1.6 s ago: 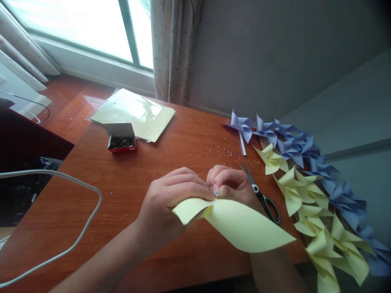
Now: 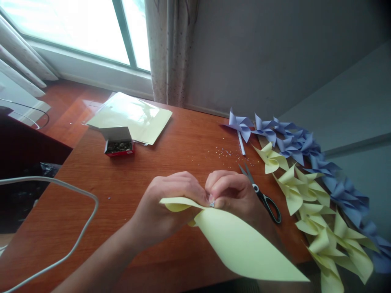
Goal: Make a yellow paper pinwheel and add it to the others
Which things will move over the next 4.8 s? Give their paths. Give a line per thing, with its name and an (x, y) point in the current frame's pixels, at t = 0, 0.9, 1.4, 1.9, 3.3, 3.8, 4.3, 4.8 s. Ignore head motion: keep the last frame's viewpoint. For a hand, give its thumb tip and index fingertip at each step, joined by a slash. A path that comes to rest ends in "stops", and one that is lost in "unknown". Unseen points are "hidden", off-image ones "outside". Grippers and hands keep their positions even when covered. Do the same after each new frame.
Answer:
left hand: (214, 212)/(209, 215) (213, 218)/(212, 215) (218, 224)/(215, 216) (218, 212)/(213, 209) (213, 215)/(212, 212) (210, 214)/(211, 211) (212, 209)/(212, 210) (210, 200)/(211, 206)
right hand: (212, 209)/(213, 207) (214, 217)/(218, 206) (219, 203)/(217, 196) (215, 201)/(215, 197) (214, 207)/(214, 200) (214, 202)/(211, 199) (215, 204)/(212, 202) (211, 203)/(213, 201)

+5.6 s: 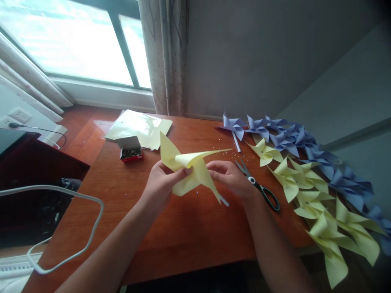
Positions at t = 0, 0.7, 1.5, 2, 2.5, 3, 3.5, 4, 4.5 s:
yellow paper pinwheel: (192, 168) (193, 167) (213, 156) (210, 154) (207, 155) (208, 154) (210, 152) (229, 147) (234, 149)
rolled lavender paper stick: (221, 198) (211, 200) (219, 193) (217, 196) (216, 192) (219, 194) (219, 195) (223, 189) (220, 188)
left hand: (194, 170)/(190, 163) (198, 172)/(192, 162) (197, 185)/(206, 163) (202, 190)/(200, 160) unknown
right hand: (205, 175)/(202, 177) (210, 199)/(206, 202) (218, 187)/(214, 192) (214, 188)/(208, 189) (215, 187)/(209, 192) (219, 188)/(210, 190) (219, 187)/(210, 190) (224, 182)/(219, 187) (221, 187)/(215, 189)

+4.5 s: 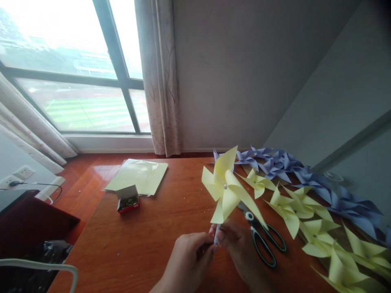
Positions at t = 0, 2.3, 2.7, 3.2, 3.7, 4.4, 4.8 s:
yellow paper pinwheel: (225, 187) (198, 192) (193, 194) (193, 203) (191, 199) (195, 199) (197, 199)
rolled lavender paper stick: (218, 231) (207, 226) (205, 230) (202, 229) (200, 216) (202, 228) (204, 235)
left hand: (214, 245)/(214, 260) (177, 219)/(181, 212) (191, 227)/(192, 203) (191, 227)/(182, 202) (194, 226)/(183, 201) (199, 233)/(190, 203) (199, 234)/(196, 205)
right hand: (217, 231)/(212, 234) (210, 240)/(205, 244) (206, 242)/(206, 250) (204, 248)/(201, 212) (196, 236)/(200, 202) (197, 235)/(202, 199) (198, 235)/(202, 198)

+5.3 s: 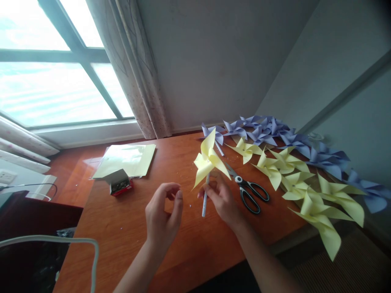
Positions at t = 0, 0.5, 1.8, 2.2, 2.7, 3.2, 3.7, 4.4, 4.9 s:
yellow paper pinwheel: (208, 160) (221, 165) (245, 171) (233, 170) (226, 172) (229, 180) (229, 181) (233, 173) (235, 171)
rolled lavender paper stick: (206, 194) (219, 206) hidden hidden (244, 191) (243, 200) (242, 202) (246, 192) (249, 191)
black-handled scissors: (241, 181) (241, 181) (224, 188) (187, 195) (185, 195) stops
left hand: (181, 193)/(181, 190) (227, 221)/(222, 222) (254, 238)/(253, 209) (208, 234)/(214, 209) (206, 232)/(212, 208) (206, 232)/(211, 208) (204, 231)/(210, 208) stops
right hand: (204, 185)/(205, 179) (219, 192)/(219, 190) (264, 199)/(263, 206) (250, 192)/(247, 193) (246, 192)/(242, 194) (247, 205)/(243, 202) (246, 206)/(242, 204) (249, 196)/(247, 193) (252, 196)/(251, 192)

